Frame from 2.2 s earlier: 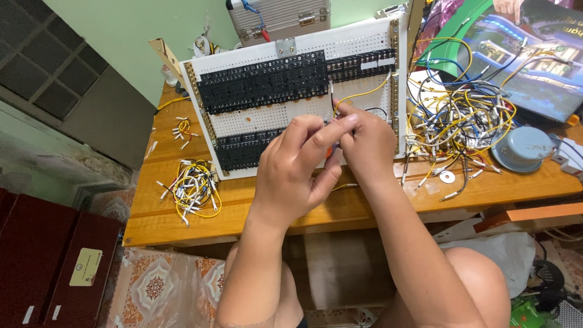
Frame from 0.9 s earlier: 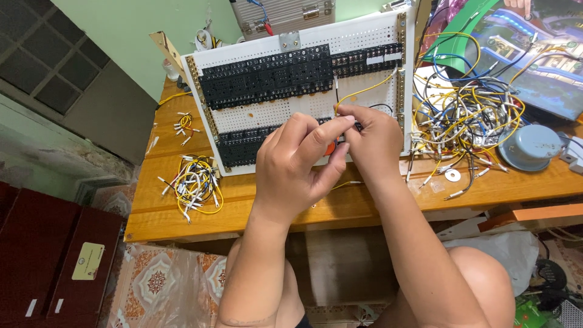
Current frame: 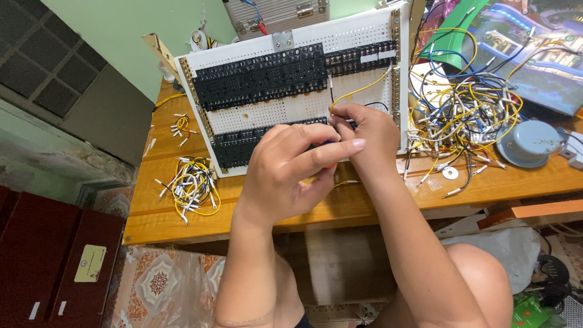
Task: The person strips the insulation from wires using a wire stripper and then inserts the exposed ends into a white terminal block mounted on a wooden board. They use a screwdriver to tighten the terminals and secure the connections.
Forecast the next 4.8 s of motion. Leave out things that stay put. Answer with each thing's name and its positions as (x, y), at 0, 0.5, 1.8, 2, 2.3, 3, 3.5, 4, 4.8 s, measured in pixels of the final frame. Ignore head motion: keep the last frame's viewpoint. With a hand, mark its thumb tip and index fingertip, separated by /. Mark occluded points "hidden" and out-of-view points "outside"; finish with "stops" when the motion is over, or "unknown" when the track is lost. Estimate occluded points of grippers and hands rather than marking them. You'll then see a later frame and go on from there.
orange and blue screwdriver: (332, 159) (335, 160) (335, 163) (335, 167) (329, 166) (329, 160) (329, 157) (326, 156) (319, 153)
left hand: (328, 157)/(356, 146) (348, 155)/(343, 151) (356, 172)/(351, 148) (348, 171)/(355, 153) (340, 170)/(351, 149) (353, 173)/(349, 139) (351, 169)/(348, 144) (352, 179)/(366, 170) (337, 160)/(353, 153)
right hand: (341, 124)/(330, 115) (333, 121)/(332, 113) (338, 118)/(332, 115) (338, 118)/(332, 115) (338, 119)/(331, 115) (336, 118)/(333, 121) (334, 117)/(335, 125) (330, 116)/(338, 128) (331, 111)/(338, 113)

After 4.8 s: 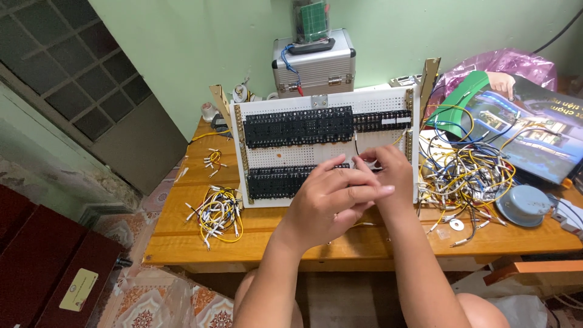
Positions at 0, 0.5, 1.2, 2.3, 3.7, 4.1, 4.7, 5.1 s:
orange and blue screwdriver: (357, 188) (353, 187) hidden (263, 175) (283, 180) (300, 178) (273, 170) (314, 180)
short black wire with white ends: (332, 236) (332, 236) (332, 236) (332, 236) (317, 220) (329, 207) (351, 185) (345, 176)
short yellow wire with white ends: (394, 145) (400, 142) (400, 142) (382, 152) stops
left hand: (367, 196)/(386, 190) (375, 204)/(387, 199) (366, 194)/(389, 183) (263, 197)/(244, 192) (292, 193)/(285, 190) (312, 189)/(309, 187) (285, 153)/(287, 136) (341, 167)/(341, 168)
right hand: (356, 160)/(361, 162) (364, 161)/(359, 155) (365, 163)/(362, 161) (393, 153)/(391, 141) (320, 224)/(322, 222) (319, 223)/(322, 225) (359, 177)/(353, 177) (343, 182)/(337, 179)

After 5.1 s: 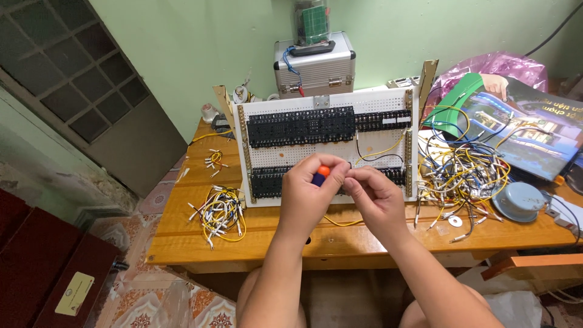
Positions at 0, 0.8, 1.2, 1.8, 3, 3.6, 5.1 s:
orange and blue screwdriver: (319, 179) (311, 183) (303, 177) (277, 174) (334, 144) (344, 142) (351, 125)
short black wire with white ends: (349, 175) (333, 185) (322, 180) (312, 182) (402, 139) (404, 118) (429, 117)
left hand: (346, 165)/(346, 167) (341, 180)/(338, 172) (329, 163)/(328, 167) (303, 156)/(304, 153) (355, 136)/(351, 121) (369, 135)/(359, 117) (358, 125)/(357, 107)
right hand: (346, 180)/(341, 178) (344, 185)/(341, 181) (341, 190)/(340, 183) (340, 201)/(335, 197) (398, 164)/(398, 157) (402, 160)/(403, 155) (386, 130)/(378, 137)

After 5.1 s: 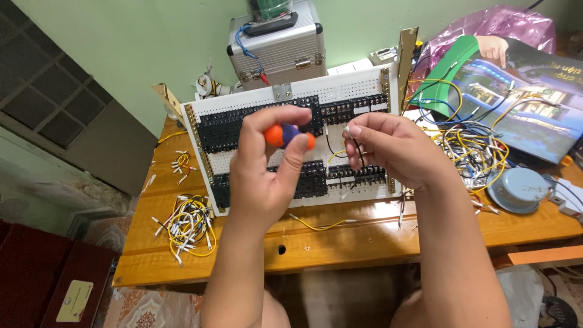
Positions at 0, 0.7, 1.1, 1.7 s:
orange and blue screwdriver: (291, 137) (308, 139) (316, 136) (327, 131)
short black wire with white ends: (359, 152) (344, 134) hidden hidden
left hand: (299, 136)/(296, 112) (326, 137)/(314, 124) (334, 142)/(331, 130) (331, 151)/(348, 132)
right hand: (351, 126)/(344, 135) (338, 132)/(342, 132) (341, 136)/(339, 138) (345, 141)/(346, 146)

